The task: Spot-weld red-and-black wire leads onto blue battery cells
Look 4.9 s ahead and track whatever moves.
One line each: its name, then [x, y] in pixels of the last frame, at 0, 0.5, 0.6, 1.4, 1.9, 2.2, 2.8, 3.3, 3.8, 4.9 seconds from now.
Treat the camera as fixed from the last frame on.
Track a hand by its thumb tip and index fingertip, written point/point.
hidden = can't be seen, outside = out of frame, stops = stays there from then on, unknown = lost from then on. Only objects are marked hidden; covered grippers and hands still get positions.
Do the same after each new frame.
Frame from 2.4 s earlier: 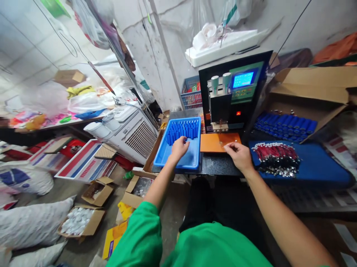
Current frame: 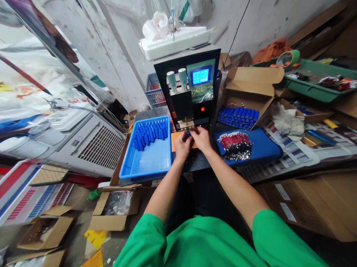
red-and-black wire lead: [191, 131] [191, 132] [191, 131] [191, 132] [191, 132] [193, 133] [192, 140] [191, 142] [192, 139] [197, 131]
left hand: [192, 136]/[191, 132] [192, 136]/[191, 133] [192, 136]/[192, 133] [192, 137]/[191, 134] [192, 137]/[191, 135] [192, 136]/[190, 133] [194, 146]/[195, 149] [192, 142]/[192, 146] [191, 139]/[190, 134] [190, 136]/[189, 133]
right hand: [191, 130]/[191, 132] [191, 130]/[191, 132] [191, 130]/[191, 133] [191, 131]/[192, 133] [193, 132]/[194, 136] [194, 131]/[197, 137] [196, 130]/[198, 136] [192, 140]/[193, 141] [195, 136]/[197, 139] [200, 130]/[202, 133]

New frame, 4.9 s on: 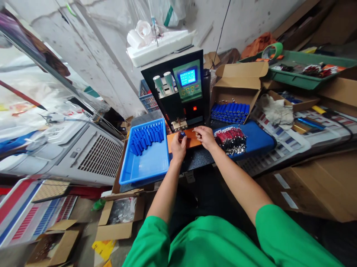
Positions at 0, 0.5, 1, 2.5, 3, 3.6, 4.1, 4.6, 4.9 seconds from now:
blue battery cell: [181, 136] [183, 135] [183, 135] [183, 135] [189, 136] [223, 107] [222, 106] hidden hidden
red-and-black wire lead: [191, 131] [186, 132] hidden hidden [184, 137] [228, 99] [226, 99] hidden hidden
right hand: [194, 129]/[196, 132] [186, 130]/[188, 132] unknown

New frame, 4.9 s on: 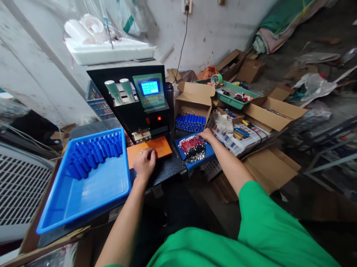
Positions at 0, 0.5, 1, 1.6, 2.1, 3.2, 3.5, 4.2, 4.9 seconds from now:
red-and-black wire lead: hidden [200, 135] [200, 129] [175, 154] [159, 162] [155, 158] [155, 159] [155, 149] [150, 146]
blue battery cell: hidden hidden hidden hidden hidden [79, 176] [91, 170] [149, 150] [147, 150]
left hand: [154, 151]/[153, 150] [153, 151]/[153, 150] [153, 151]/[153, 151] [170, 157]/[170, 154] [158, 164]/[158, 167] [88, 180]/[81, 175] [105, 165]/[99, 162] [155, 151]/[152, 151] [154, 151]/[152, 150]
right hand: [198, 135]/[200, 136] [198, 133]/[202, 134] [197, 125]/[198, 129] [174, 146]/[174, 146] [160, 158]/[160, 159] [150, 159]/[155, 160] [152, 156]/[156, 157] [156, 146]/[158, 149] [150, 145]/[151, 148]

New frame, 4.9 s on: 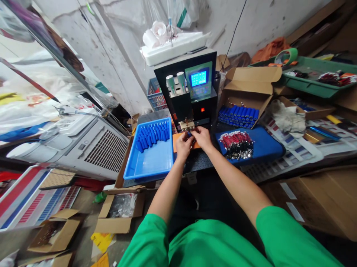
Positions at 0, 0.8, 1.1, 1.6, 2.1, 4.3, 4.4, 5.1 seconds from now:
red-and-black wire lead: [191, 131] [191, 131] [190, 132] [195, 128] [193, 135] [194, 139] [196, 137] [197, 134]
right hand: [191, 130]/[192, 133] [191, 130]/[192, 133] [191, 130]/[192, 133] [194, 126]/[196, 131] [194, 125]/[197, 130] [196, 134]/[198, 136] [197, 133]/[199, 135] [198, 131]/[200, 134]

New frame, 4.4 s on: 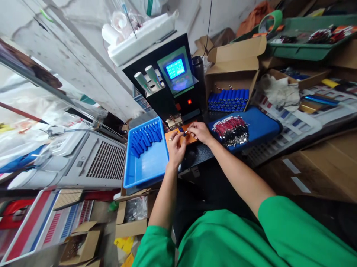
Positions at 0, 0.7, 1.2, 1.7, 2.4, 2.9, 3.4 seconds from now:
red-and-black wire lead: [187, 133] [188, 130] [184, 128] [182, 128] [182, 128] [182, 128] [186, 131]

